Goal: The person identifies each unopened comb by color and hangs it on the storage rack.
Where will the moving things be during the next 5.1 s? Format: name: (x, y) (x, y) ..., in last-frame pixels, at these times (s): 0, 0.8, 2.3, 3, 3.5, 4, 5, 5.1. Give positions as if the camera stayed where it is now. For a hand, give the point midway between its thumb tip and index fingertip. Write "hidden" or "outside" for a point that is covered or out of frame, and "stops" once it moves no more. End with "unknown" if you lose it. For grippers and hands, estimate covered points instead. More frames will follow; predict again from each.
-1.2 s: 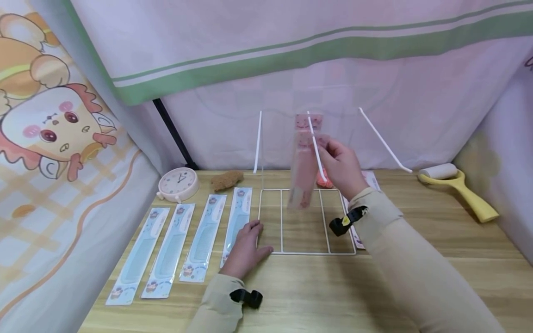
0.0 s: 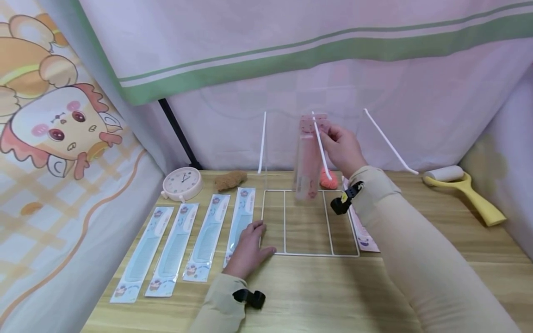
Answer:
pink fine-tooth comb in packaging: (377, 186) (377, 186) (377, 186) (383, 205) (387, 208) (393, 212) (398, 212) (399, 211)
right hand: (313, 133) (316, 151) (354, 197) (372, 206) (381, 213) (392, 216) (403, 227) (405, 225)

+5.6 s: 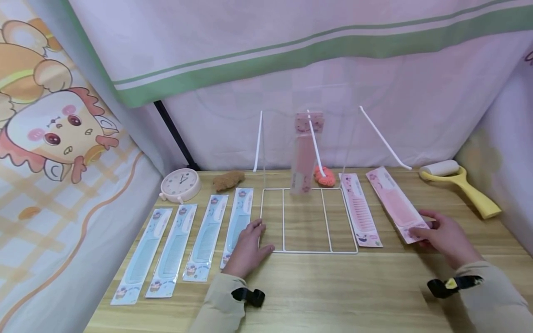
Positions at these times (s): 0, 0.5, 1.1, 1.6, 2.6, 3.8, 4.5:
pink fine-tooth comb in packaging: (397, 205) (406, 200) (423, 190) (428, 195) (417, 193) (412, 218) (367, 223)
right hand: (408, 220) (424, 212) (450, 189) (446, 175) (417, 191) (409, 210) (360, 212)

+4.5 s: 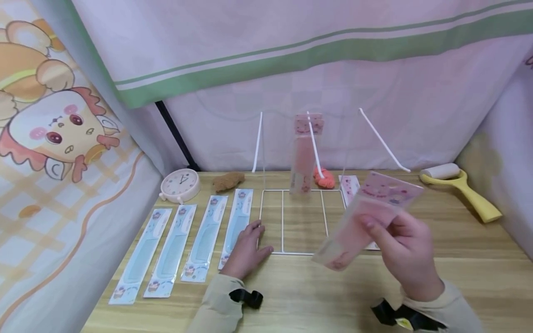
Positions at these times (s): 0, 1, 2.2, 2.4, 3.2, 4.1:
pink fine-tooth comb in packaging: (365, 224) (324, 230) (322, 226) (321, 225) (319, 206) (314, 189)
right hand: (359, 214) (316, 217) (313, 209) (312, 207) (311, 196) (307, 183)

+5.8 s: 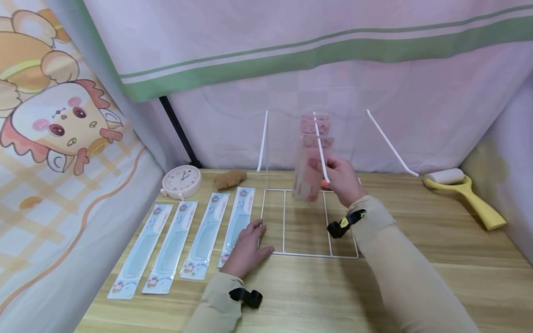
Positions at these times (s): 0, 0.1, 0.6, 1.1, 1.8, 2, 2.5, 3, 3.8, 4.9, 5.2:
pink wide-tooth comb in packaging: (358, 193) (358, 193) (358, 193) (358, 193) (358, 193) (358, 193) (358, 193) (358, 193) (358, 193) (368, 217) (374, 218)
right hand: (308, 165) (309, 164) (308, 159) (308, 156) (307, 156) (310, 160) (314, 175) (323, 186) (343, 203) (365, 206) (367, 208)

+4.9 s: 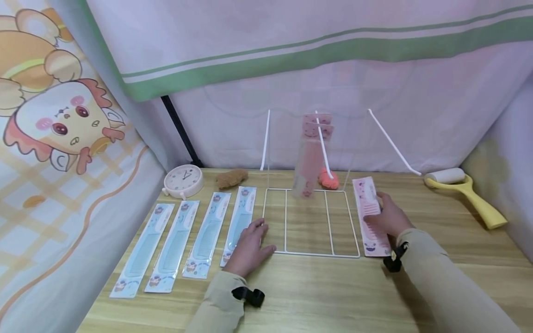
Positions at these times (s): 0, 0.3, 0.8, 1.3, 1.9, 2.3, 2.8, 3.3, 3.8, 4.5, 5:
pink wide-tooth comb in packaging: (371, 216) (376, 217) (373, 220) (380, 228) (381, 230) (387, 235) (398, 244) (382, 251) (372, 241) (359, 227) (359, 220)
right hand: (366, 205) (369, 208) (372, 213) (381, 223) (367, 224) (371, 231) (388, 237) (380, 245) (369, 235) (353, 227) (345, 225)

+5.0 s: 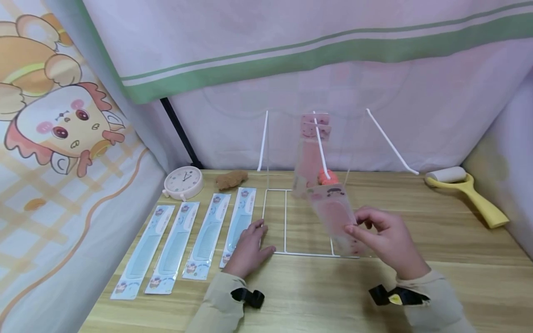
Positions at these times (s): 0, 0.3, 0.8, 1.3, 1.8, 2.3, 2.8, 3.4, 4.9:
pink wide-tooth comb in packaging: (337, 217) (334, 217) (332, 215) (331, 218) (327, 227) (323, 218) (318, 208) (316, 195) (314, 178)
right hand: (343, 225) (340, 224) (336, 220) (334, 223) (329, 224) (325, 218) (318, 208) (315, 195) (314, 173)

